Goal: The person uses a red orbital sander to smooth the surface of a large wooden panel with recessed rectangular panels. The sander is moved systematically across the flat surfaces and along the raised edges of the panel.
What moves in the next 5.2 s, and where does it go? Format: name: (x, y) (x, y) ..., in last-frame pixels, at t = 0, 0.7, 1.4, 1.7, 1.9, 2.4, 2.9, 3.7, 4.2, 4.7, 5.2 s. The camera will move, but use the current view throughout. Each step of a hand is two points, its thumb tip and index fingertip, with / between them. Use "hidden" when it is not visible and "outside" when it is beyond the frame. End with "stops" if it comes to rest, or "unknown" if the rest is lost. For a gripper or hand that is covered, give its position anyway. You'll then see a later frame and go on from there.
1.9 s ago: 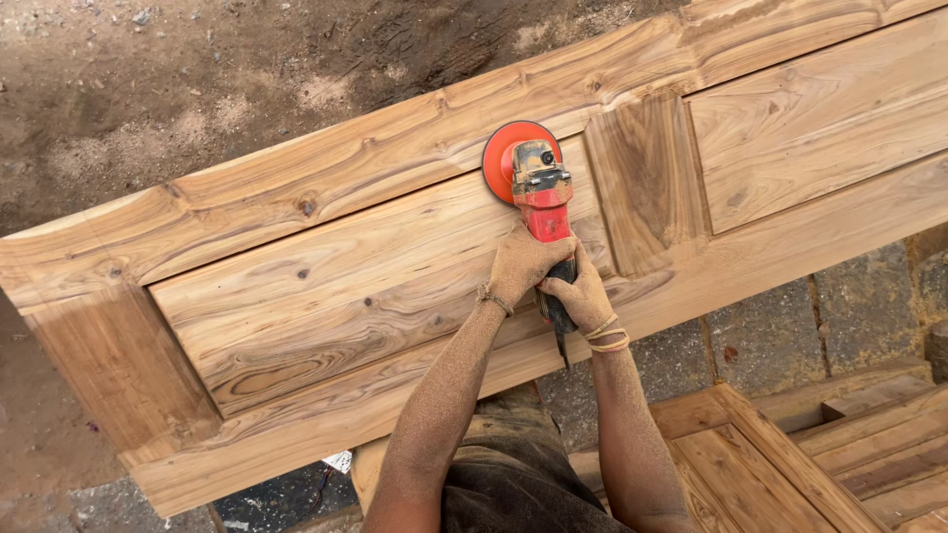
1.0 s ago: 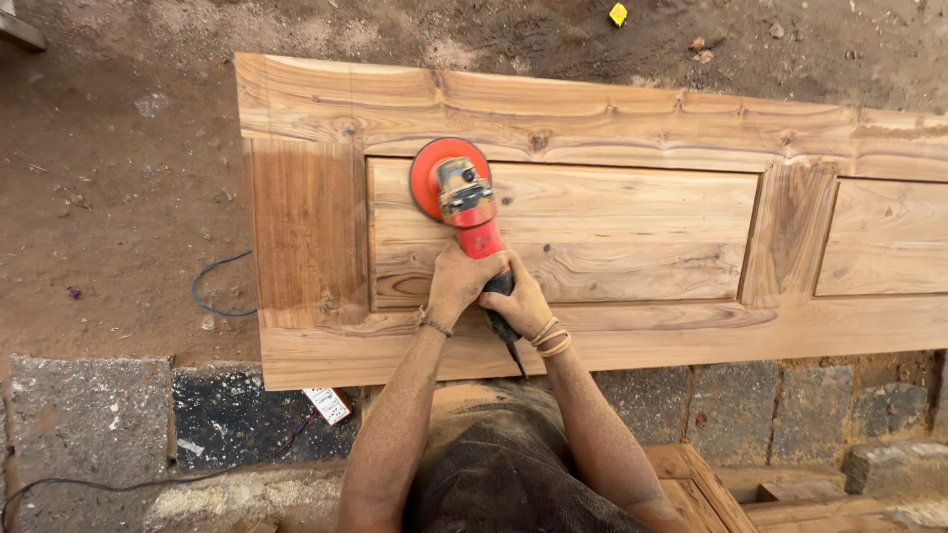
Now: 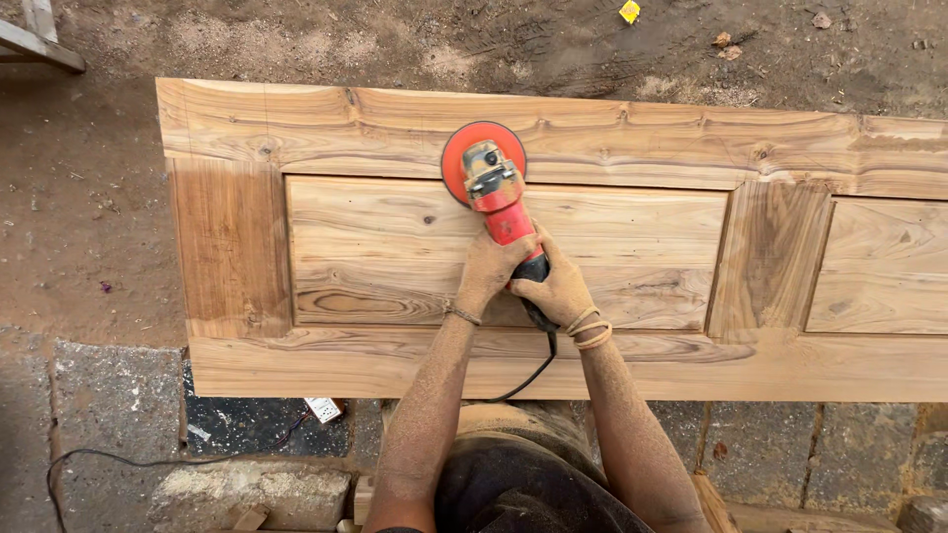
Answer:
red and black corded sander with orange disc: (504, 212) (752, 231) (463, 198) (269, 188) (258, 187) (258, 176) (334, 180) (526, 186) (695, 208) (742, 213) (456, 203)
left hand: (535, 236)/(519, 223) (767, 271)/(722, 253) (486, 234)/(474, 219) (288, 206)/(292, 196) (286, 204)/(288, 193) (286, 197)/(288, 190) (361, 206)/(370, 194) (554, 216)/(541, 204) (720, 246)/(699, 234) (758, 260)/(707, 238) (476, 238)/(465, 232)
right hand: (513, 284)/(533, 224) (720, 288)/(733, 264) (463, 273)/(478, 239) (304, 257)/(314, 208) (281, 255)/(283, 208) (277, 250)/(284, 195) (342, 254)/(358, 198) (519, 261)/(548, 203) (673, 276)/(694, 243) (707, 273)/(721, 247) (448, 277)/(464, 248)

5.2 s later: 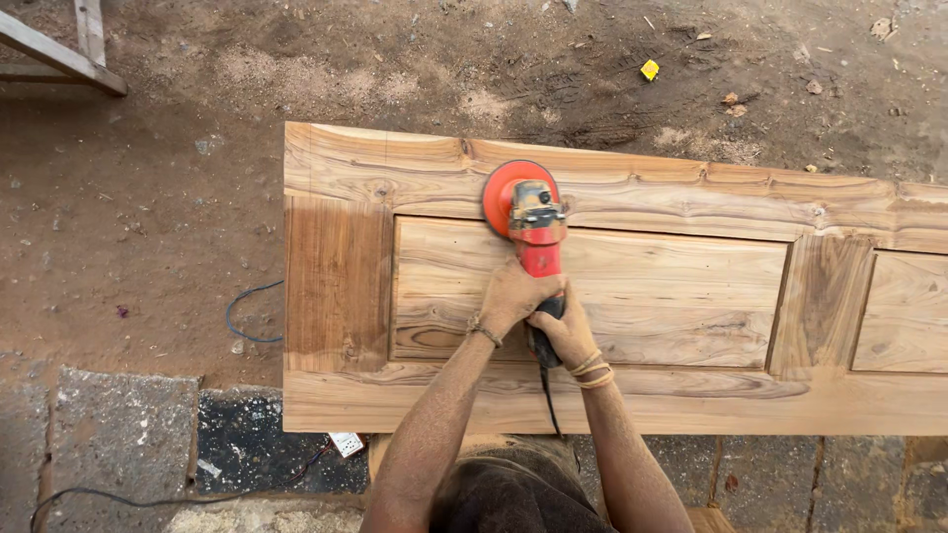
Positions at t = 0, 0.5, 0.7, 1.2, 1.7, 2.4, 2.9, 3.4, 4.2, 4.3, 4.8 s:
red and black corded sander with orange disc: (539, 247) (364, 235) (406, 233) (563, 236) (666, 247) (645, 234) (397, 221) (419, 228) (430, 221) (449, 223) (584, 245)
left hand: (562, 280)/(539, 272) (399, 254)/(389, 243) (437, 254)/(429, 246) (593, 263)/(570, 253) (692, 277)/(664, 263) (662, 271)/(621, 257) (423, 244)/(404, 227) (447, 252)/(428, 233) (465, 248)/(449, 235) (482, 251)/(471, 246) (611, 277)/(594, 270)
right hand: (531, 315)/(542, 288) (386, 305)/(398, 243) (422, 306)/(437, 252) (564, 307)/(583, 259) (660, 310)/(673, 282) (624, 299)/(632, 275) (410, 290)/(422, 244) (428, 297)/(445, 254) (445, 297)/(458, 247) (461, 299)/(476, 252) (583, 312)/(595, 279)

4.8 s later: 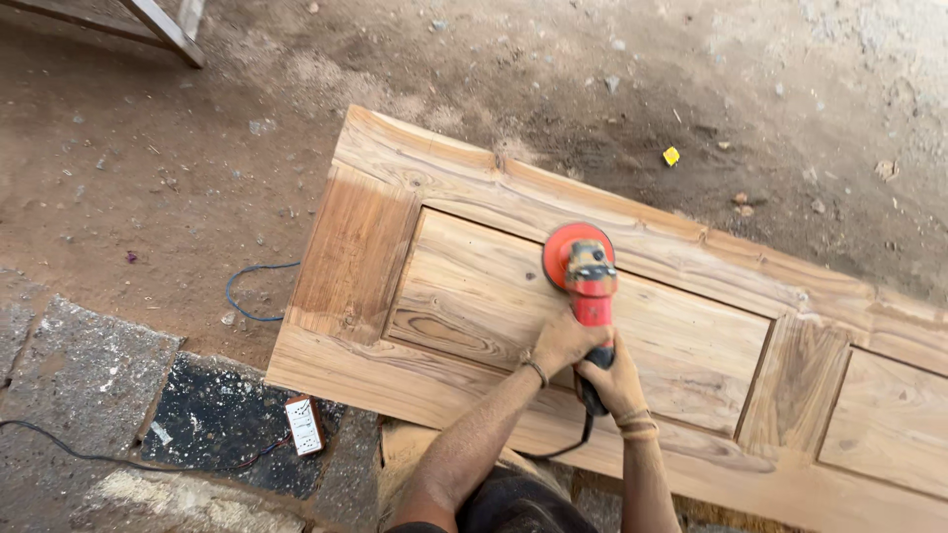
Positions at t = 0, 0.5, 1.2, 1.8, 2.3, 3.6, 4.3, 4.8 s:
red and black corded sander with orange disc: (591, 299) (648, 327) (595, 317) (639, 338) (569, 267) (390, 171) stops
left hand: (611, 332)/(596, 326) (661, 373)/(650, 331) (611, 371)/(591, 319) (672, 392)/(633, 339) (591, 312)/(556, 280) (416, 193)/(396, 200) (411, 194)/(386, 195) (415, 190)/(398, 191)
right hand: (579, 361)/(595, 335) (646, 392)/(672, 367) (689, 446)/(726, 416) (611, 432)/(630, 385) (544, 346)/(569, 304) (384, 232)/(406, 190) (376, 231)/(398, 191) (389, 235)/(418, 186)

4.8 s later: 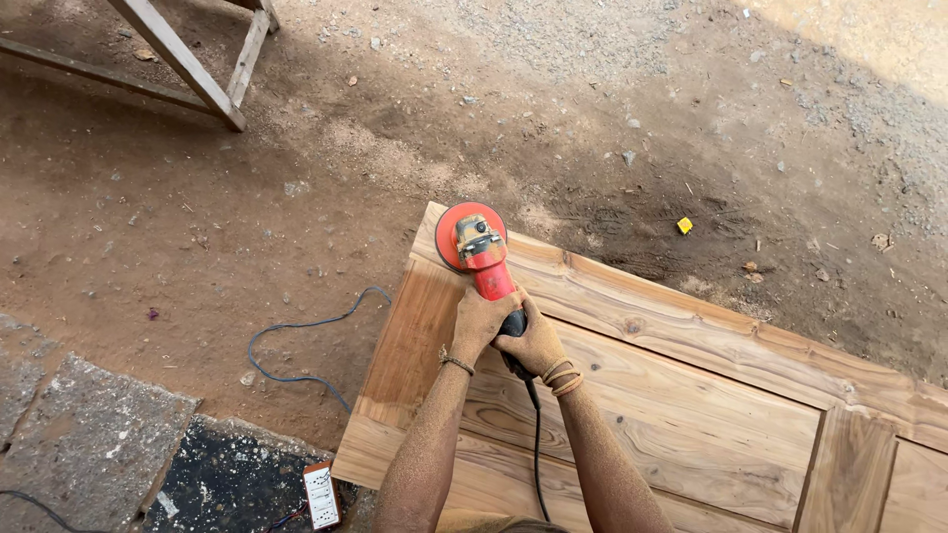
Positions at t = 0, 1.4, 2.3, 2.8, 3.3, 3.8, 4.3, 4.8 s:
red and black corded sander with orange disc: (490, 271) (661, 330) (827, 412) (749, 363) (530, 277) (512, 271) (680, 329) (803, 384)
left hand: (520, 294)/(491, 286) (688, 362)/(648, 349) (843, 455)/(783, 417) (770, 404)/(731, 383) (559, 308)/(526, 284) (544, 300)/(523, 286) (714, 362)/(671, 335) (827, 423)/(789, 401)
right hand: (494, 338)/(515, 284) (660, 398)/(676, 354) (801, 455)/(813, 439) (725, 416)/(739, 397) (529, 347)/(547, 305) (521, 346)/(536, 296) (675, 392)/(696, 351) (778, 434)/(792, 417)

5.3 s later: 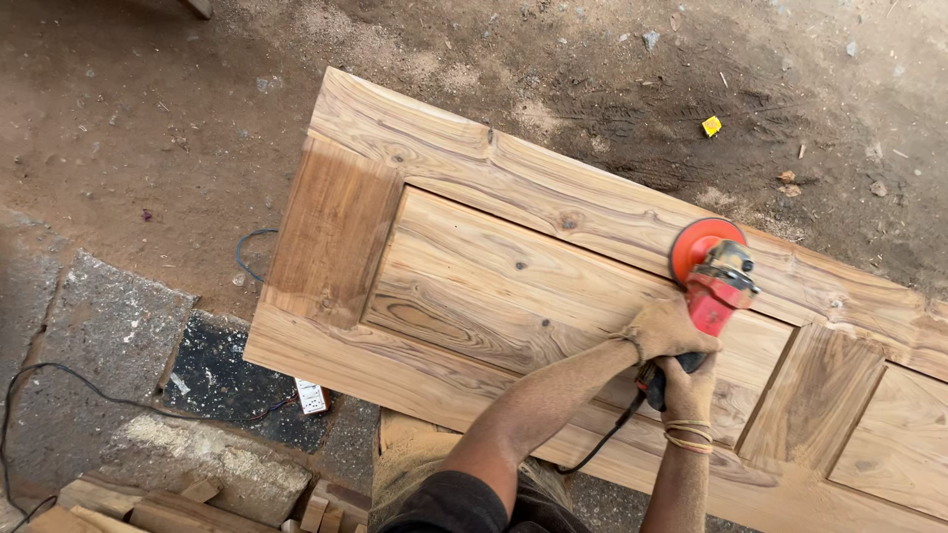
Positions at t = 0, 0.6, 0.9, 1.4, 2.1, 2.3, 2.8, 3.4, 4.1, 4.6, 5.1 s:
red and black corded sander with orange disc: (711, 303) (413, 177) (432, 197) (417, 237) (497, 221) (541, 245) (404, 169) (383, 217) (380, 200) (462, 235) (642, 307)
left hand: (707, 349)/(678, 324) (444, 212)/(413, 199) (454, 229)/(433, 220) (442, 267)/(431, 256) (510, 260)/(497, 247) (548, 293)/(524, 260) (426, 204)/(399, 190) (397, 243)/(370, 222) (401, 225)/(375, 222) (491, 262)/(461, 247) (674, 346)/(628, 321)
right hand: (661, 354)/(686, 336) (403, 254)/(432, 216) (428, 273)/(457, 239) (411, 311)/(434, 272) (483, 294)/(510, 271) (502, 312)/(531, 291) (404, 249)/(431, 212) (390, 289)/(416, 248) (386, 275)/(410, 229) (456, 307)/(487, 261) (628, 375)/(656, 341)

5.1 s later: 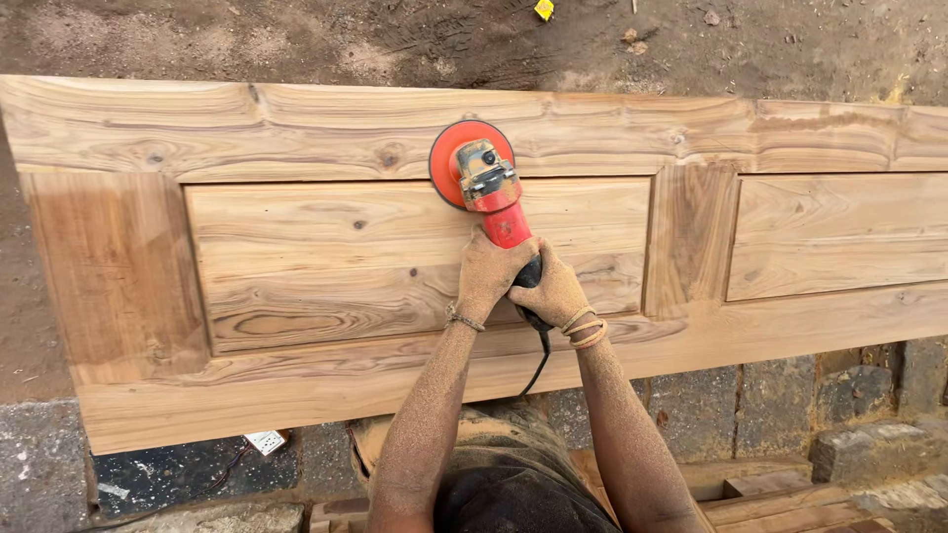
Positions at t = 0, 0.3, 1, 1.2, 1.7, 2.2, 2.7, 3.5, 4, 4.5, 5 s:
red and black corded sander with orange disc: (502, 215) (631, 215) (594, 186) (429, 184) (306, 169) (519, 143) (638, 167) (759, 209) (609, 236) (718, 213) (732, 242)
left hand: (538, 242)/(495, 234) (662, 249)/(614, 238) (620, 222)/(585, 211) (468, 211)/(446, 217) (357, 181)/(334, 185) (566, 164)/(523, 159) (675, 193)/(623, 187) (777, 243)/(721, 224) (631, 254)/(612, 244) (731, 250)/(703, 215) (745, 285)/(722, 249)
right hand: (510, 288)/(532, 244) (618, 284)/(638, 255) (574, 254)/(591, 232) (445, 262)/(462, 216) (362, 244)/(360, 183) (536, 219)/(551, 168) (642, 231)/(655, 196) (737, 261)/(741, 244) (641, 332)/(634, 272) (691, 433)/(692, 427) (740, 384)/(737, 373)

